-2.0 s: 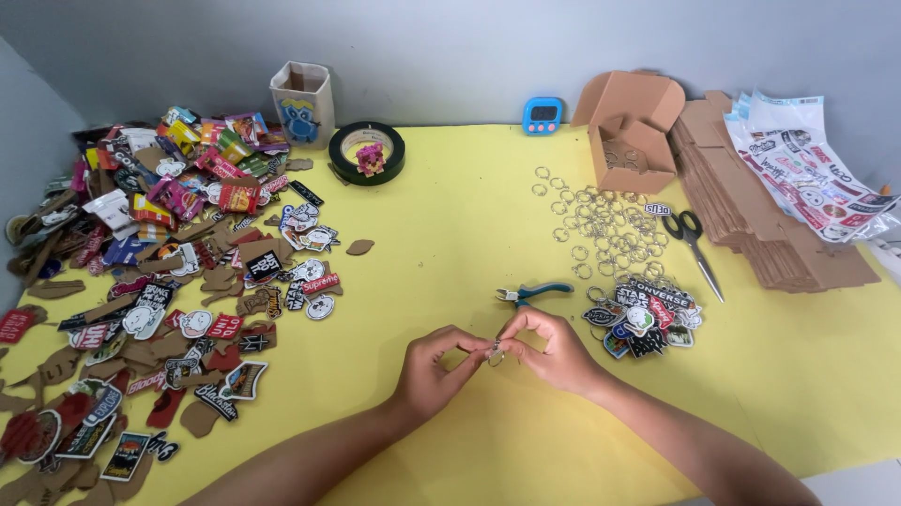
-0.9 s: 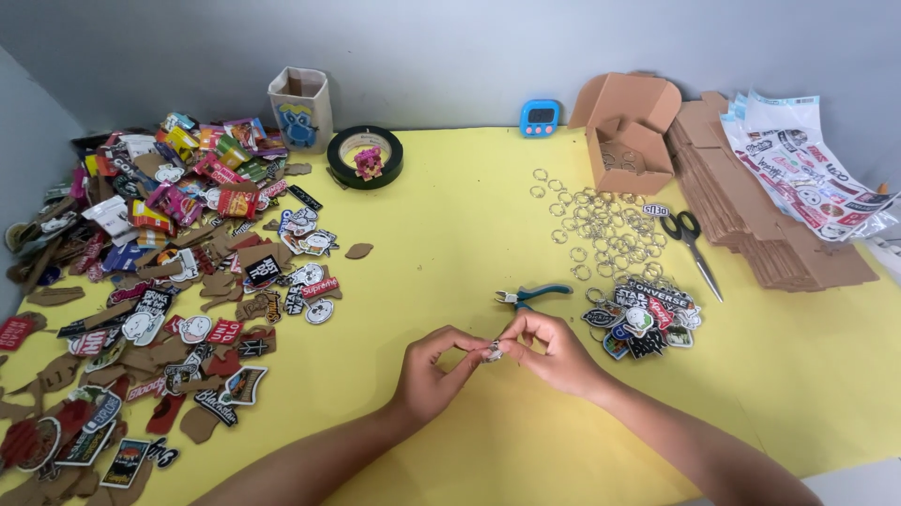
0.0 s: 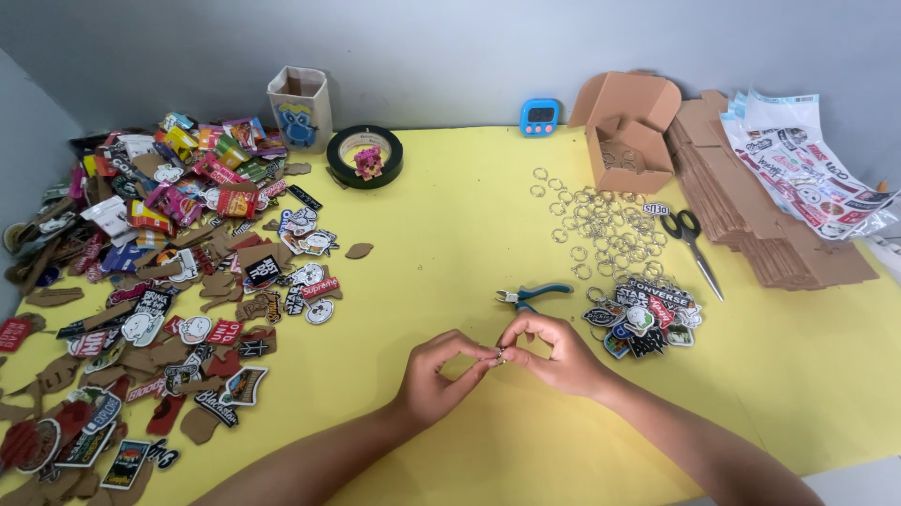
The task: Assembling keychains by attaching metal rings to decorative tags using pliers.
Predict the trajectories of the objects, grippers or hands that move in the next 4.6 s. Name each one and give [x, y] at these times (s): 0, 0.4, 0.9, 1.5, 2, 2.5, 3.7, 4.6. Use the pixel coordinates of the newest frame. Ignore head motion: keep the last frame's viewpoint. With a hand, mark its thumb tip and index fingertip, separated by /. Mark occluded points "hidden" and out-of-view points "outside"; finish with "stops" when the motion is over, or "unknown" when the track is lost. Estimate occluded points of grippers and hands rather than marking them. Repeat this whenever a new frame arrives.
right hand: [503, 351]/[503, 348] [504, 349]/[506, 346] [502, 345]/[500, 346] [504, 344]/[504, 347] [504, 346]/[502, 340] [507, 344]/[499, 334] [502, 349]/[509, 353] [529, 321]/[525, 292]

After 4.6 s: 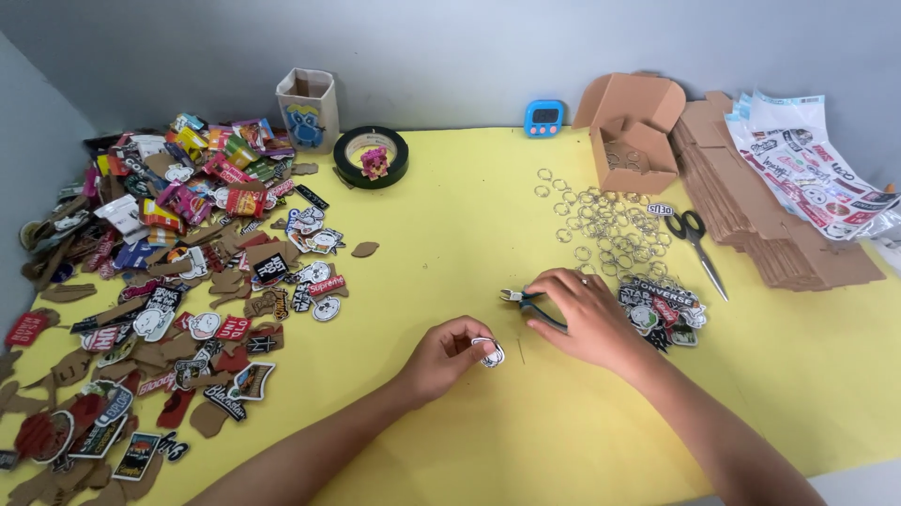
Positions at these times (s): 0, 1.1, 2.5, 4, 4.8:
blue-handled pliers: [529, 299] [537, 289] [521, 350] stops
left hand: [493, 347]/[494, 340] [493, 354]/[495, 349] [498, 366]/[502, 360] stops
right hand: [535, 321]/[531, 292] [539, 306]/[534, 281] [517, 347]/[517, 335] [514, 350]/[510, 341] [516, 350]/[513, 342]

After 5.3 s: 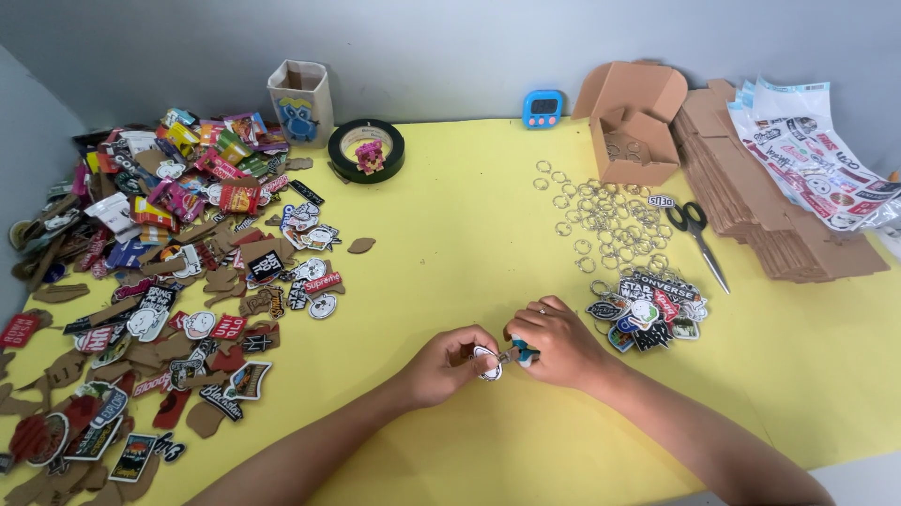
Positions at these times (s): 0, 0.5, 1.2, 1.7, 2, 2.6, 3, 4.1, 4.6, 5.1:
round white tag with key ring: [487, 364] [491, 359] [489, 355] [489, 355] [489, 358] [488, 355] [489, 356] [472, 332] [455, 318] [481, 342]
blue-handled pliers: [522, 351] [521, 348] [522, 350] [523, 351] [523, 352] [523, 351] [523, 350] [524, 347] [497, 383] [496, 388]
left hand: [494, 363]/[498, 359] [494, 358]/[495, 354] [496, 356]/[496, 352] [496, 358]/[496, 354] [496, 361]/[495, 356] [494, 357]/[494, 351] [494, 358]/[494, 352] [473, 323]/[475, 321] [452, 309]/[469, 308] [473, 327]/[501, 327]
right hand: [516, 343]/[510, 338] [515, 344]/[509, 335] [513, 347]/[513, 340] [512, 348]/[512, 340] [513, 348]/[514, 340] [514, 344]/[515, 335] [514, 345]/[517, 337] [502, 360]/[508, 332] [480, 391]/[487, 360] [497, 348]/[497, 347]

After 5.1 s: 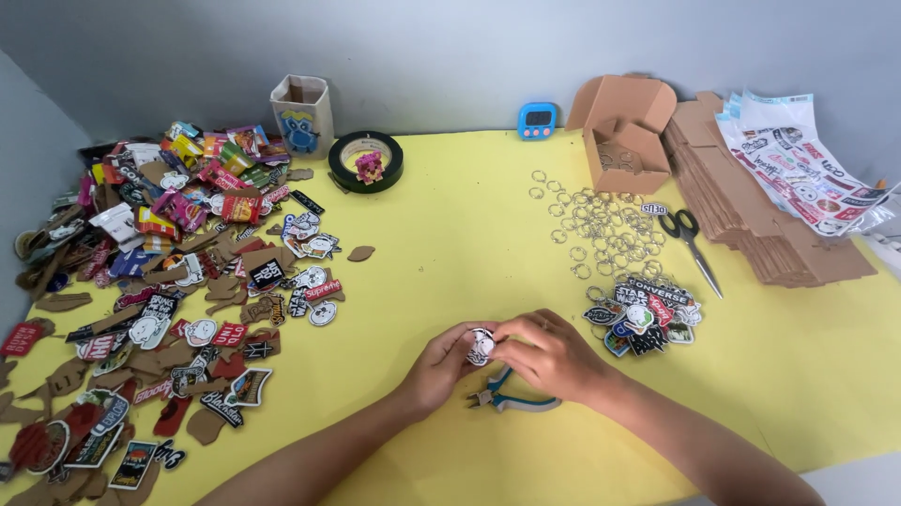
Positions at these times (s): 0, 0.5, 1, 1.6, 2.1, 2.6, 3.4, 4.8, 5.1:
round white tag with key ring: [480, 346] [494, 357] [530, 329] [636, 319] stops
left hand: [472, 332]/[499, 333] [486, 348]/[512, 353] [492, 362]/[510, 347] [487, 361]/[503, 351] [243, 266]/[252, 248] [166, 274]/[166, 251] [185, 267]/[175, 262] [257, 356]/[228, 333] [270, 335]/[241, 308]
right hand: [496, 352]/[496, 351] [514, 320]/[512, 318] [542, 298]/[540, 292] [639, 278]/[632, 278] [494, 417]/[495, 415] [485, 430]/[486, 428] [486, 428]/[486, 426] stops

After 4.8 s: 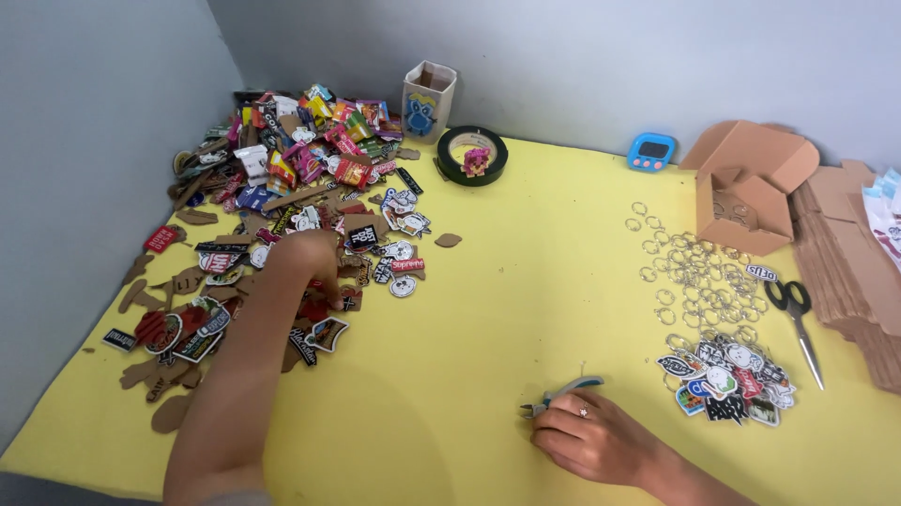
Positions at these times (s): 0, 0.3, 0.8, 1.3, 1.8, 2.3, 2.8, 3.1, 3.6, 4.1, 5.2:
dark white-edged badge tag: [327, 335] [327, 335] [324, 333] [396, 320] [558, 308] [554, 334] [548, 329] [547, 329] [554, 329] stops
thin metal needle: [581, 368] [581, 368] [581, 368] [581, 368] [581, 368] [579, 369] [593, 345] [587, 346] [567, 336] [568, 328] [569, 327]
left hand: [341, 310]/[322, 283] [356, 294]/[337, 263] [328, 351]/[313, 318] [392, 322]/[395, 322] [553, 316]/[551, 298] [554, 346]/[545, 319] [547, 325]/[547, 329] [547, 331]/[545, 330] [552, 339]/[550, 332] [550, 330]/[544, 330] [546, 331]/[540, 333]
right hand: [542, 438]/[541, 438] [541, 436]/[542, 439] [554, 449]/[541, 452] [602, 380]/[603, 373] [644, 330]/[629, 327] [600, 369]/[590, 372] [606, 357]/[609, 358] [597, 357]/[589, 346] [569, 334]/[572, 338] [567, 328]/[580, 335] [569, 327]/[582, 342]

